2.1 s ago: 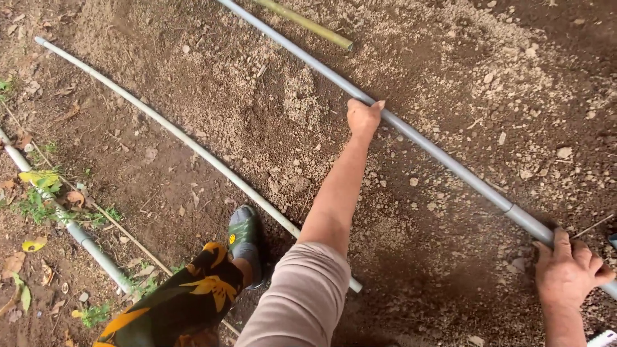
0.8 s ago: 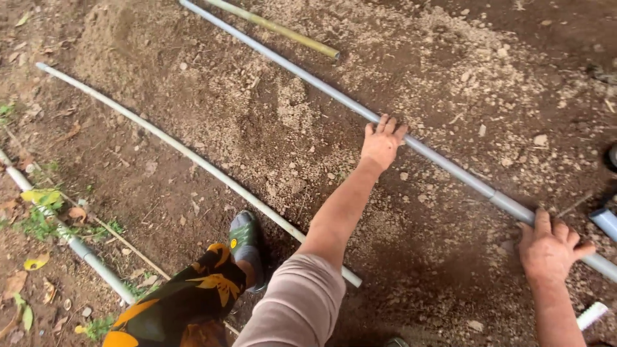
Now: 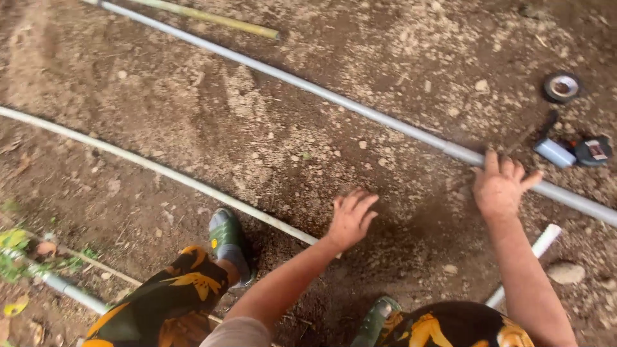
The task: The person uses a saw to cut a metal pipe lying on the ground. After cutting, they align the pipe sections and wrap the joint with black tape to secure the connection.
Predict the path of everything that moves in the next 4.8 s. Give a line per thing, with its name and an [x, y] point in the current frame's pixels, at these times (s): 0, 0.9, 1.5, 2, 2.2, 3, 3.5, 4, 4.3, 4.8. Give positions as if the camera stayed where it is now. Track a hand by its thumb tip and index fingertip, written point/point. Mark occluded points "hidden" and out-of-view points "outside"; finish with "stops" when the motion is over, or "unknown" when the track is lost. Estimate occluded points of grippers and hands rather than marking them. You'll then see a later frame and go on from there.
roll of black tape: [562, 87] [562, 87] [562, 87] [562, 87] [562, 87] [559, 85] [590, 79] [554, 178] [546, 183] [442, 155]
left hand: [375, 212]/[377, 197] [398, 133]/[393, 119] [390, 133]/[388, 121] [391, 144]/[389, 123] [386, 148]/[385, 121] [297, 216]/[303, 198] [269, 276]/[271, 243] [372, 257]/[388, 228] [423, 217]/[434, 192] [423, 156]/[422, 145]
right hand: [478, 170]/[491, 153] [472, 173]/[485, 158] [470, 172]/[484, 156] [470, 174]/[490, 154] [484, 175]/[507, 161] [550, 107]/[563, 85] [593, 84]/[599, 81] [574, 188]/[568, 184] [581, 202]/[558, 193] [461, 176]/[446, 160]

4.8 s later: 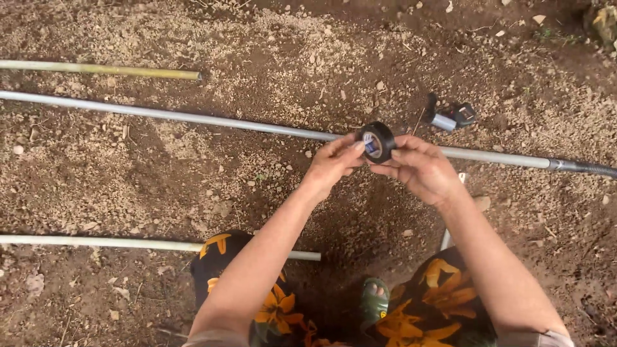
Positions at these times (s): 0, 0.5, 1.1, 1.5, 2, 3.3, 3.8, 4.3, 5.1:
roll of black tape: [375, 143] [340, 156] [352, 159] [347, 161] [355, 176] [376, 173] [369, 183] [341, 193] [361, 203]
left hand: [366, 145]/[360, 139] [347, 145]/[346, 130] [347, 156]/[346, 129] [345, 154]/[353, 138] [352, 169]/[358, 157] [374, 170]/[381, 148] [384, 183]/[379, 161] [355, 195]/[351, 187] [368, 187]/[373, 188]
right hand: [396, 152]/[382, 144] [372, 180]/[365, 164] [356, 186]/[355, 169] [375, 170]/[371, 149] [380, 173]/[369, 163] [387, 162]/[386, 157] [381, 164]/[381, 164] unknown

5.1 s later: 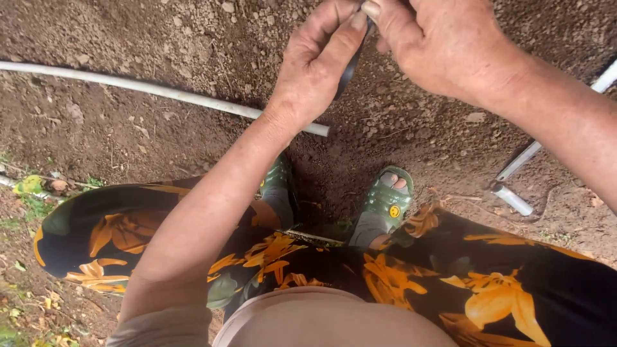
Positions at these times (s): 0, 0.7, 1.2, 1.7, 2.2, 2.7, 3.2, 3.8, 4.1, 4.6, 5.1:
roll of black tape: [349, 60] [396, 36] [403, 22] outside outside [455, 4] [443, 9] [453, 14] [450, 36] [467, 37] [444, 39]
left hand: [357, 21]/[371, 25] outside/[409, 2] outside outside outside outside outside outside [470, 35]/outside outside outside
right hand: outside/[382, 28] outside outside outside outside outside outside outside outside outside outside

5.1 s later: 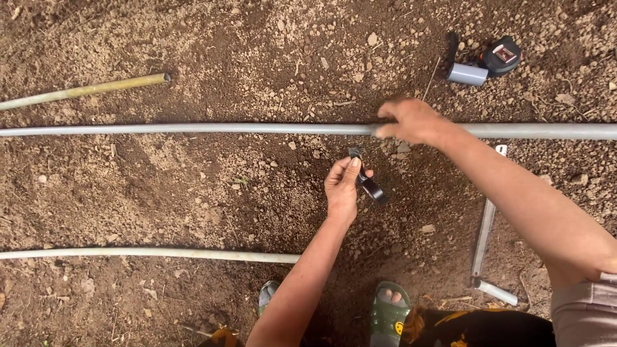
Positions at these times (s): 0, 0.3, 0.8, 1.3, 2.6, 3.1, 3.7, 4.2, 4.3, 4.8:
long gray joined pipe: [372, 130] [372, 131] [375, 136] [378, 141] [380, 136] [378, 139] [379, 147] [380, 152] stops
roll of black tape: [373, 191] [371, 196] [389, 168] [388, 168] [388, 180] [379, 190] [375, 183] [371, 136] [373, 129] [374, 120]
left hand: [356, 160]/[357, 159] [357, 163]/[355, 163] [377, 141]/[374, 140] [381, 143]/[377, 135] [388, 160]/[386, 154] [379, 162]/[378, 156] [397, 196]/[387, 173] [386, 108]/[380, 127] [390, 100]/[381, 123] [388, 90]/[378, 111]
right hand: [379, 135]/[378, 123] [388, 146]/[384, 130] [391, 149]/[384, 125] [391, 152]/[386, 122] [387, 146]/[382, 128] [387, 152]/[380, 136] [388, 159]/[380, 144] [386, 167]/[379, 152] [385, 168]/[379, 153] [390, 171]/[383, 155]

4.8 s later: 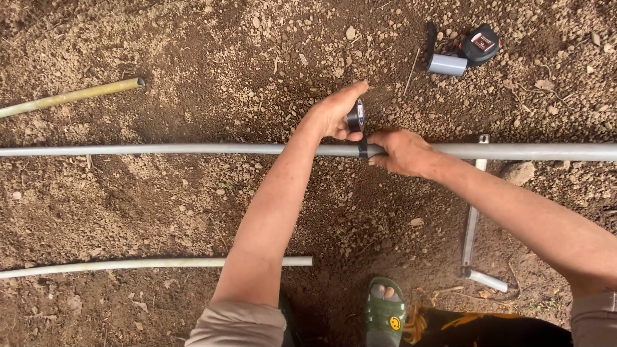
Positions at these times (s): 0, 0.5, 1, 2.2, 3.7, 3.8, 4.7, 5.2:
roll of black tape: [356, 116] [354, 123] [363, 164] [366, 171] [362, 186] [359, 190] [358, 201] [360, 206]
left hand: [368, 84]/[359, 107] [360, 88]/[355, 119] [343, 170]/[343, 165] [371, 164]/[362, 149] [369, 173]/[369, 167] [367, 179]/[367, 172] [366, 184]/[364, 181] [369, 188]/[368, 185]
right hand: [375, 167]/[368, 151] [374, 163]/[363, 145] [385, 167]/[368, 143] [386, 163]/[372, 136] [386, 162]/[372, 137] [386, 161]/[373, 136] [378, 164]/[371, 142] [372, 160]/[382, 146]

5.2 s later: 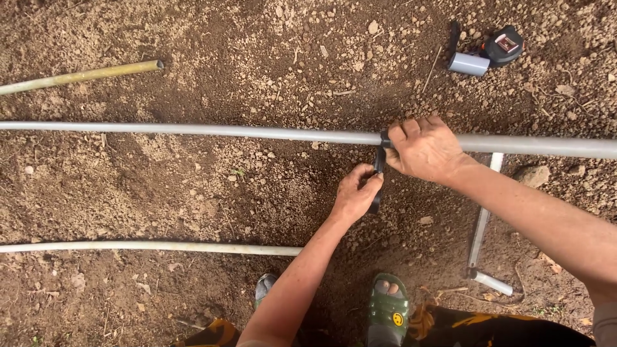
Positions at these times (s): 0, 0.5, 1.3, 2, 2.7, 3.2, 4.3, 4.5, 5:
long gray joined pipe: [385, 139] [384, 140] [385, 148] [384, 155] [381, 159] [385, 154] [393, 140] stops
roll of black tape: [373, 197] [371, 196] [376, 154] [372, 161] [379, 100] [374, 106] [381, 156] [380, 158] [377, 180]
left hand: [383, 180]/[382, 177] [381, 175]/[380, 178] [374, 126]/[372, 138] [383, 142]/[385, 128] [383, 95]/[389, 77] [383, 105]/[381, 93] [393, 149]/[383, 127] [391, 155]/[386, 138] [386, 169]/[380, 163]
right hand: [388, 152]/[400, 138] [390, 151]/[399, 138] [394, 161]/[395, 145] [386, 168]/[390, 150] [387, 166]/[387, 148] [395, 164]/[385, 145] [407, 165]/[390, 138] [405, 163]/[392, 138] [402, 157]/[390, 134]

